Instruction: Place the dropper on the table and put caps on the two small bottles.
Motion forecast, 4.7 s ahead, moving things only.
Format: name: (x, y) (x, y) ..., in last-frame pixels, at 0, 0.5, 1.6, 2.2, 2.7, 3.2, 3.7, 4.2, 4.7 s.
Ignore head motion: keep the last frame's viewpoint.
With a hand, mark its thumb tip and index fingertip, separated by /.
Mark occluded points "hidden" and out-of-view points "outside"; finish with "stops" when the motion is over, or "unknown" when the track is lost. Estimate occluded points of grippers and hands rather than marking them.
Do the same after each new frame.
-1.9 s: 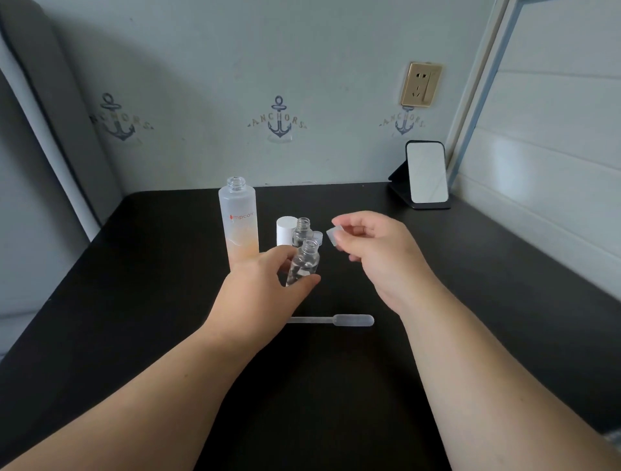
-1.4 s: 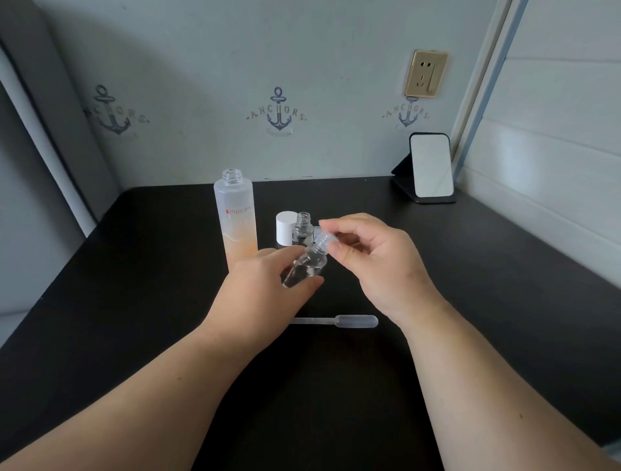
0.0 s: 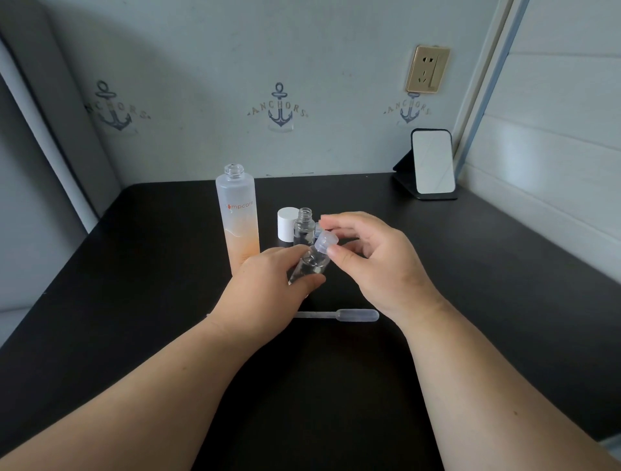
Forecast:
small clear bottle: (310, 264) (311, 263) (317, 265) (374, 229) (383, 222) stops
small translucent cap: (326, 242) (326, 242) (331, 241) (379, 205) stops
small clear bottle: (304, 229) (304, 229) (304, 229) (304, 229) (304, 229) (304, 229) (307, 219) (297, 234) (312, 256)
small translucent cap: (319, 228) (319, 228) (319, 228) (319, 228) (319, 228) (319, 228) (320, 233) (332, 234) (337, 226)
left hand: (322, 272)/(317, 269) (322, 270)/(318, 263) (327, 272)/(323, 256) (307, 261)/(301, 247) (303, 259)/(295, 245) (312, 246)/(291, 243) (308, 238)/(293, 227) (305, 249)/(287, 234) (319, 266)/(309, 247)
right hand: (327, 246)/(319, 223) (328, 244)/(320, 226) (329, 239)/(321, 222) (382, 200)/(377, 188) (381, 208)/(381, 189) (330, 230)/(317, 212) (318, 240)/(311, 230) (337, 227)/(326, 220) (344, 222)/(337, 206)

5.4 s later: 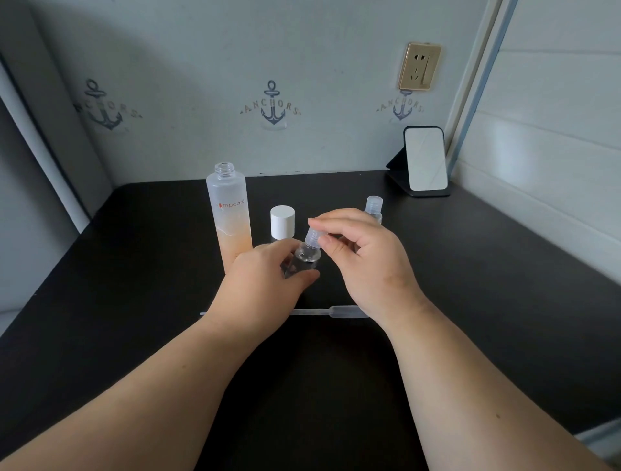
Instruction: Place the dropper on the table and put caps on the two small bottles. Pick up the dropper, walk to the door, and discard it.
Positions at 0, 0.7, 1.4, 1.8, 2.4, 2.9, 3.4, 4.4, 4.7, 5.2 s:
small clear bottle: (304, 261) (306, 262) (308, 262) (308, 262) (309, 262) (311, 262) (333, 231) stops
small translucent cap: (313, 238) (316, 238) (319, 238) (319, 240) (321, 241) (316, 236) (335, 207) stops
clear plastic dropper: (310, 312) (310, 312) (310, 312) (310, 312) (310, 312) (310, 312) (310, 312) (310, 312) (277, 316) (294, 293)
left hand: (314, 267)/(307, 248) (317, 268)/(313, 256) (318, 268)/(316, 257) (318, 268)/(314, 259) (321, 269)/(318, 257) (320, 264)/(307, 255) (343, 234)/(325, 224) (237, 266)/(239, 273) (219, 291)/(222, 310) (214, 291)/(222, 307)
right hand: (325, 237)/(313, 220) (323, 238)/(314, 224) (320, 237)/(315, 219) (320, 237)/(314, 217) (320, 238)/(314, 217) (358, 219)/(350, 213) (374, 236)/(369, 223) (308, 280)/(312, 282) (308, 320)/(314, 314) (328, 302)/(333, 308)

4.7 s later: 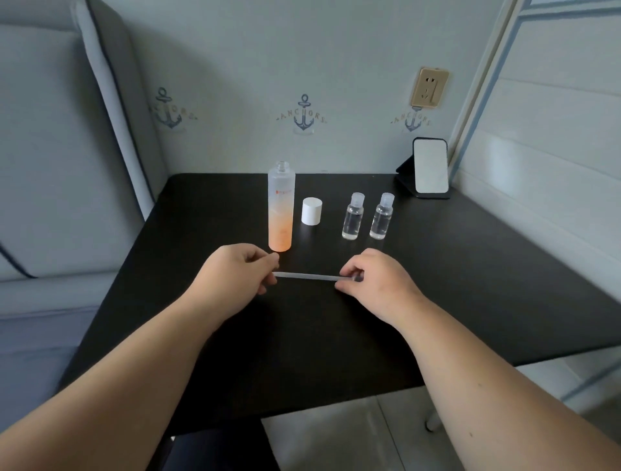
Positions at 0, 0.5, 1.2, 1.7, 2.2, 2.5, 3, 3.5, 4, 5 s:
clear plastic dropper: (312, 277) (325, 262) (428, 234) (588, 238) outside hidden hidden hidden hidden hidden
left hand: (275, 254)/(277, 267) (271, 253)/(277, 265) (332, 215)/(346, 221) (453, 203)/(460, 213) outside outside unknown
right hand: (335, 282)/(339, 278) (349, 270)/(353, 274) (455, 266)/(445, 263) outside/(606, 284) outside unknown

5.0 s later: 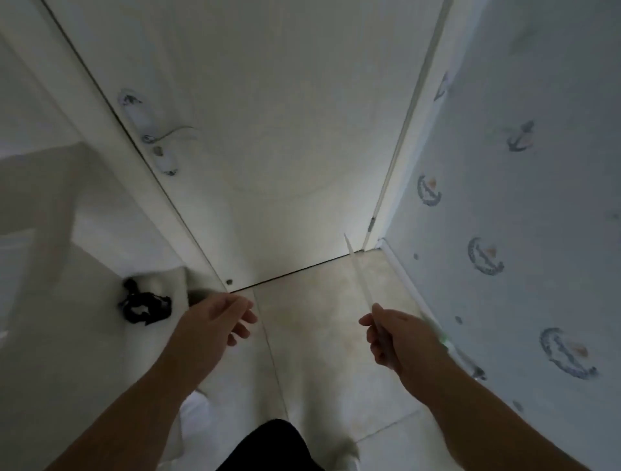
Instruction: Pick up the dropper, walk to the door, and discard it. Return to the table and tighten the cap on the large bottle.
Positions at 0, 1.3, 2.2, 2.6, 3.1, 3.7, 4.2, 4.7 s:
clear plastic dropper: (364, 284) outside outside outside hidden hidden hidden hidden
left hand: (240, 301)/(252, 305) outside/(19, 339) outside/(5, 406) outside outside unknown
right hand: (372, 308)/(360, 328) (17, 222)/(25, 235) outside outside outside outside outside unknown

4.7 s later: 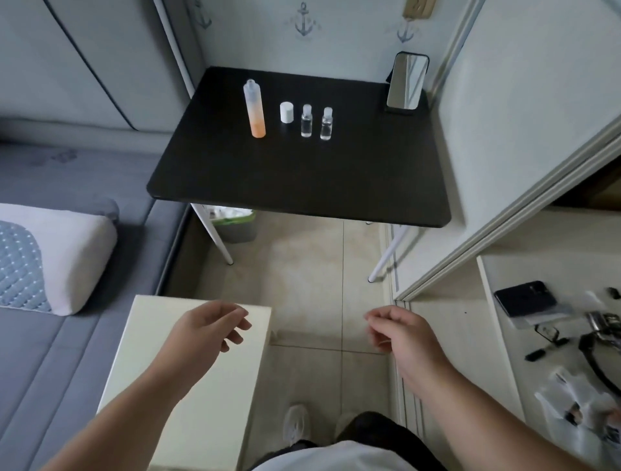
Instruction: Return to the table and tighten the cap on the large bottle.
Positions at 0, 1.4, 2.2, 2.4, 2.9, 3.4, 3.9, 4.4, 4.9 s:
large frosted orange bottle: (254, 109) (254, 109) (255, 97) (255, 102) (265, 86) (273, 95) (277, 90) stops
white cylindrical cap: (286, 112) (286, 112) (284, 113) (282, 106) (284, 72) (286, 72) (289, 65) stops
left hand: (238, 311)/(249, 314) (247, 114)/(247, 111) (262, 106)/(260, 85) (261, 104)/(258, 98) (273, 89)/(270, 78) (282, 96)/(276, 91) (287, 91)/(281, 84) stops
right hand: (369, 322)/(362, 319) (305, 80)/(302, 78) (290, 107)/(282, 103) (285, 96)/(281, 91) (291, 57)/(282, 53) (290, 59)/(283, 50) (283, 42)/(297, 53) (282, 37)/(290, 50) (279, 46)/(283, 46)

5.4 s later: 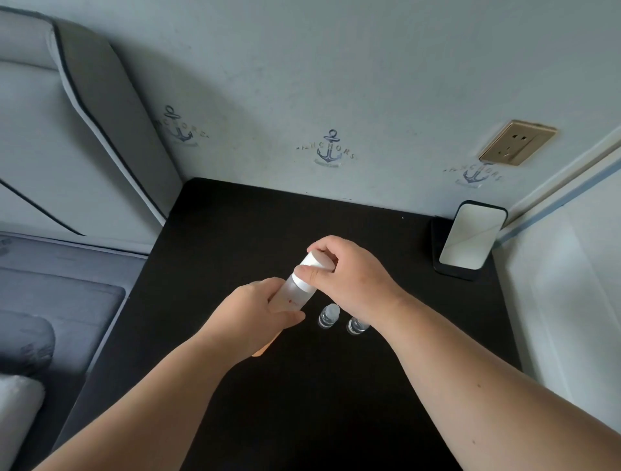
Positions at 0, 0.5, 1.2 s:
large frosted orange bottle: (283, 306) (281, 300) (283, 293)
white cylindrical cap: (312, 270) (300, 269) (280, 273)
left hand: (299, 308)/(290, 284) (297, 307)/(285, 291) (290, 298)/(283, 282)
right hand: (300, 267)/(305, 246) (313, 271)/(310, 238) (381, 294)/(377, 276)

